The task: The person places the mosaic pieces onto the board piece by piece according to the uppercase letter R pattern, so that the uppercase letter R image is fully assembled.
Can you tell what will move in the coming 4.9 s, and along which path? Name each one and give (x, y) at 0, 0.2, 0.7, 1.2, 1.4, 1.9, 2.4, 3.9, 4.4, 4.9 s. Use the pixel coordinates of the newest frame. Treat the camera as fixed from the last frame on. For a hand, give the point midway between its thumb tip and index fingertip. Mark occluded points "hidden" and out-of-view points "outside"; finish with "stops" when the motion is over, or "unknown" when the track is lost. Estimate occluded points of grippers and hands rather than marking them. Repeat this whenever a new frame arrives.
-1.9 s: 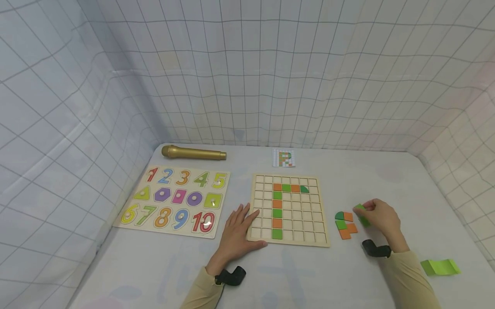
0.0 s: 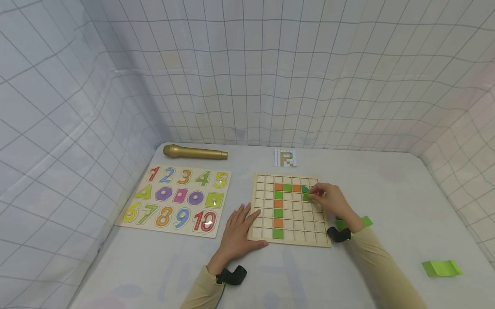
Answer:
right hand: (301, 195) (300, 195) (300, 195) (300, 196) (300, 196) (300, 196) (314, 197) (331, 215) stops

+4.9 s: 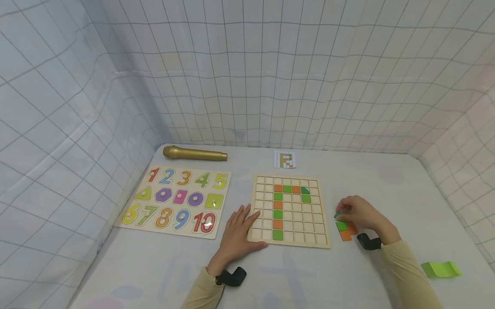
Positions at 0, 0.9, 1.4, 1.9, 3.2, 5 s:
dark green quarter-circle tile: (339, 215) (330, 204) (314, 205) (308, 208) stops
right hand: (329, 216) (318, 206) (306, 202) (302, 202) (301, 202) (301, 207)

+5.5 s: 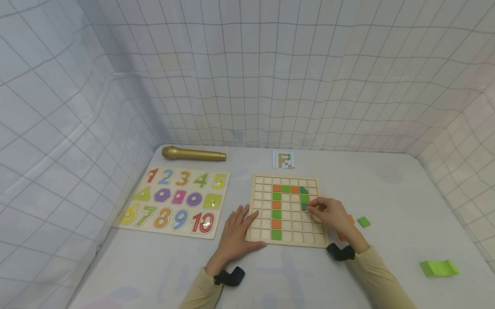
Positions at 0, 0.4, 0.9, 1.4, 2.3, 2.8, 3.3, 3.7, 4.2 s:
right hand: (299, 208) (299, 208) (301, 206) (322, 202) (339, 215) stops

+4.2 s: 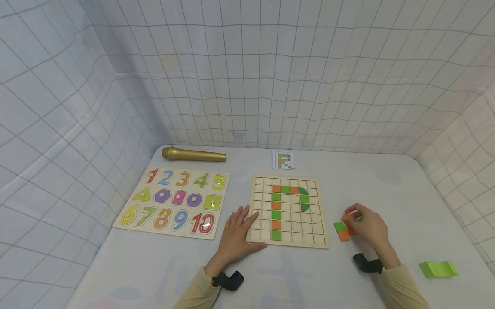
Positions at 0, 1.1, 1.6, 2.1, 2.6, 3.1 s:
orange square tile: (347, 216) (300, 207) (296, 206) stops
right hand: (337, 217) (290, 207) (286, 205) (286, 206) (286, 207) (295, 205)

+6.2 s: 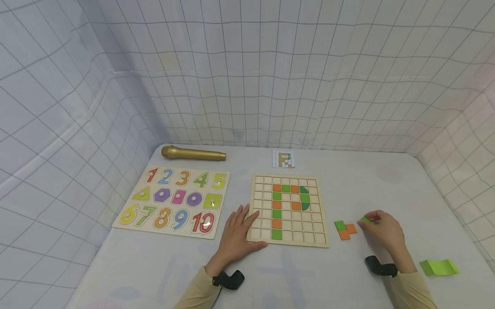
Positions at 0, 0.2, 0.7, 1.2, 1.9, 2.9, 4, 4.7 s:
light green square tile: (365, 221) (365, 221) (365, 220) (365, 220) (324, 204) (286, 205) stops
right hand: (356, 221) (356, 221) (356, 221) (355, 221) (318, 206) (280, 204) (279, 205) (282, 201)

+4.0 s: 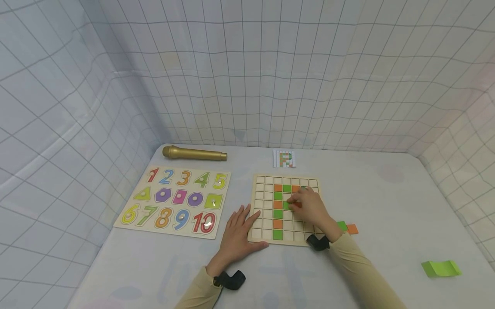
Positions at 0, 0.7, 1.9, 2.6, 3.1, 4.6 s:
right hand: (280, 205) (283, 201) (336, 201) (342, 216) (342, 222) (348, 229)

